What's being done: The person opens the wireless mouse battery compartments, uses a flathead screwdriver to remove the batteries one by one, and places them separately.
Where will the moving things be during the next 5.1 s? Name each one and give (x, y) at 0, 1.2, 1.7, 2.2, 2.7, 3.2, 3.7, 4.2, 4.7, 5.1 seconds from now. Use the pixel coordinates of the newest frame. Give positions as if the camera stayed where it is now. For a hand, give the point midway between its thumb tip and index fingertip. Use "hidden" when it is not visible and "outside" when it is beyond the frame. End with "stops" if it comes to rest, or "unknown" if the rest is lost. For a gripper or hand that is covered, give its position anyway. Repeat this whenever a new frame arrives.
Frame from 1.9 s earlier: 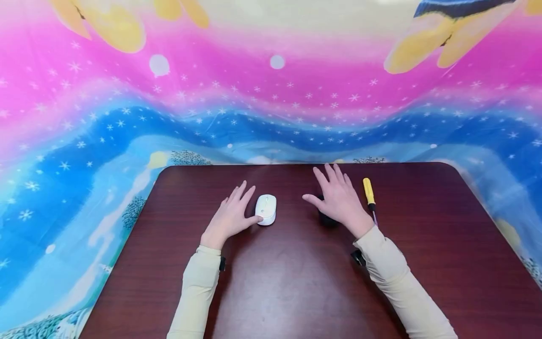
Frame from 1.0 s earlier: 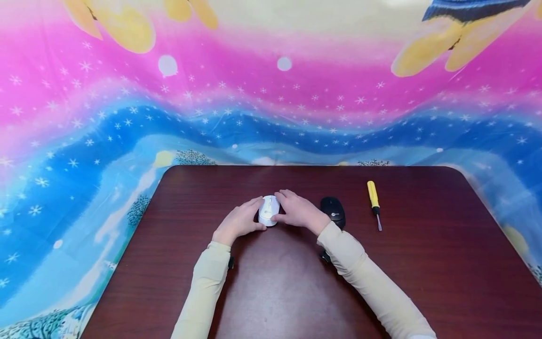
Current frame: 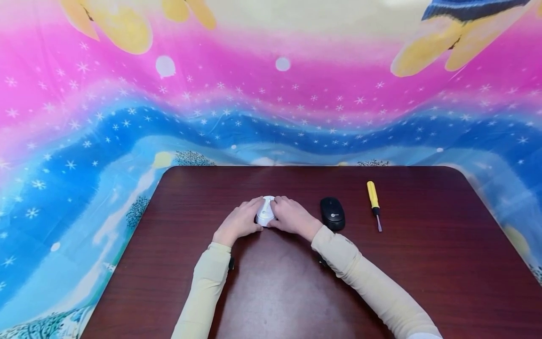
white wireless mouse: (266, 211) (273, 203) (278, 204) (279, 205) (280, 206) (282, 207) (281, 205) (278, 204) stops
white battery cover: hidden (275, 191) (279, 192) (280, 193) (283, 191) (301, 179) (296, 191) (293, 208) (293, 215) (294, 216)
left hand: (266, 213) (272, 197) (277, 195) (279, 195) (281, 197) (281, 198) (281, 197) (277, 194) stops
right hand: (273, 217) (278, 194) (281, 193) (283, 193) (287, 192) (303, 182) (301, 192) (295, 206) (295, 213) (299, 215)

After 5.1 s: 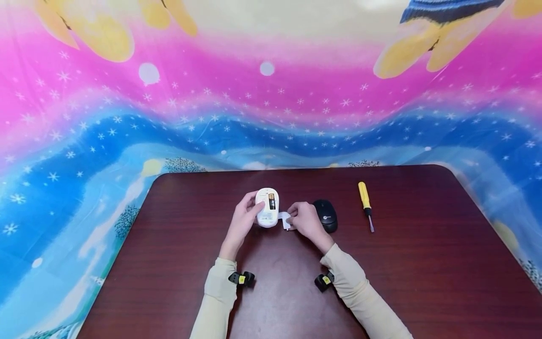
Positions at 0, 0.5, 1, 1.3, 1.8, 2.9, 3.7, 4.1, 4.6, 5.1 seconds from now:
yellow-handled flathead screwdriver: (366, 205) (366, 205) (366, 205) (366, 205) (366, 205) (366, 206) (364, 182) (354, 172) (330, 166) (304, 168)
right hand: (291, 218) (291, 216) (314, 192) (337, 186) (361, 188) (367, 203) (367, 177) (358, 164) (333, 160) (306, 163)

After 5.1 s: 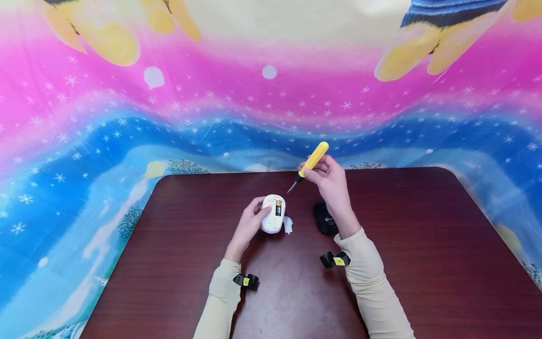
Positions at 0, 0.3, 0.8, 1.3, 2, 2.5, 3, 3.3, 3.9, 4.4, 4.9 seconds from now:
yellow-handled flathead screwdriver: (306, 169) (297, 175) (291, 181) (285, 183) (297, 175) (306, 175) (317, 174) (328, 177) (346, 181) (357, 186) (364, 195)
right hand: (308, 165) (298, 172) (291, 178) (284, 183) (297, 172) (307, 172) (318, 170) (330, 171) (349, 176) (360, 180) (368, 189)

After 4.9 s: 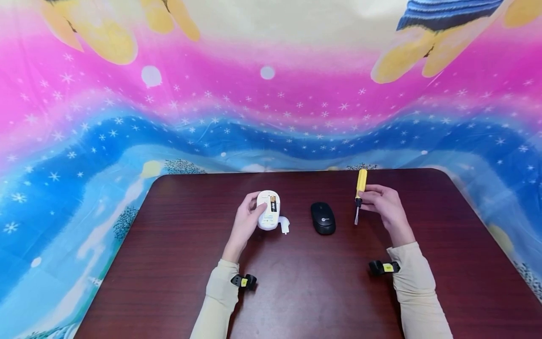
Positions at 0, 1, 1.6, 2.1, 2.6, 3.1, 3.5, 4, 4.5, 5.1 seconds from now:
yellow-handled flathead screwdriver: (360, 195) (360, 214) stops
right hand: (364, 190) (364, 211) (363, 211) (364, 202) (347, 188) (316, 185) (290, 190) (272, 193) (270, 196) (272, 198)

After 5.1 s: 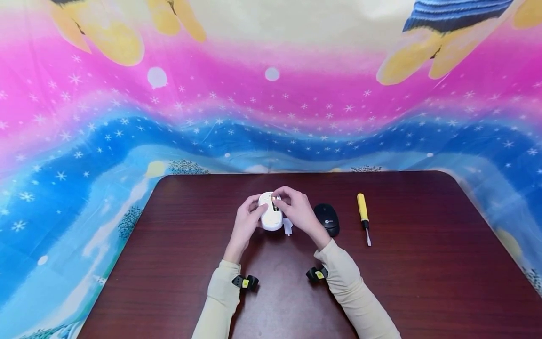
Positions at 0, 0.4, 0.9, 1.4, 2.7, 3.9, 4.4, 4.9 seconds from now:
white wireless mouse: (271, 211) (273, 213) (270, 211) (270, 211) (270, 207) (264, 211) (261, 214) (264, 221)
black and gold battery: (275, 203) (278, 205) (274, 203) (275, 205) (277, 198) (288, 231) (287, 225) (289, 224)
left hand: (269, 201) (271, 203) (267, 201) (267, 202) (267, 199) (261, 202) (260, 205) (263, 211)
right hand: (276, 199) (280, 197) (275, 196) (275, 198) (277, 191) (287, 225) (288, 217) (288, 216)

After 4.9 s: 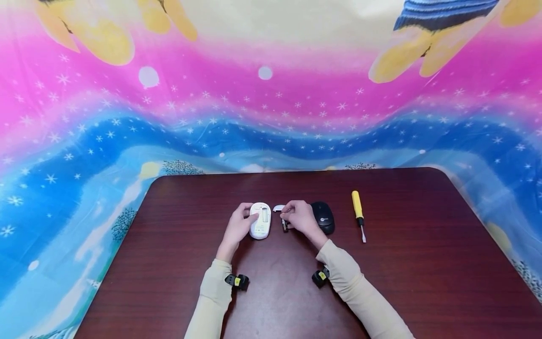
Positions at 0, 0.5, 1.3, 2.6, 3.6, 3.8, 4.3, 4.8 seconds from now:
left hand: (259, 210) (257, 212) (270, 200) (322, 218) (325, 218) (325, 215) (325, 205) (324, 205)
right hand: (284, 215) (283, 219) (308, 200) (329, 220) (327, 220) (327, 218) (330, 201) (326, 197)

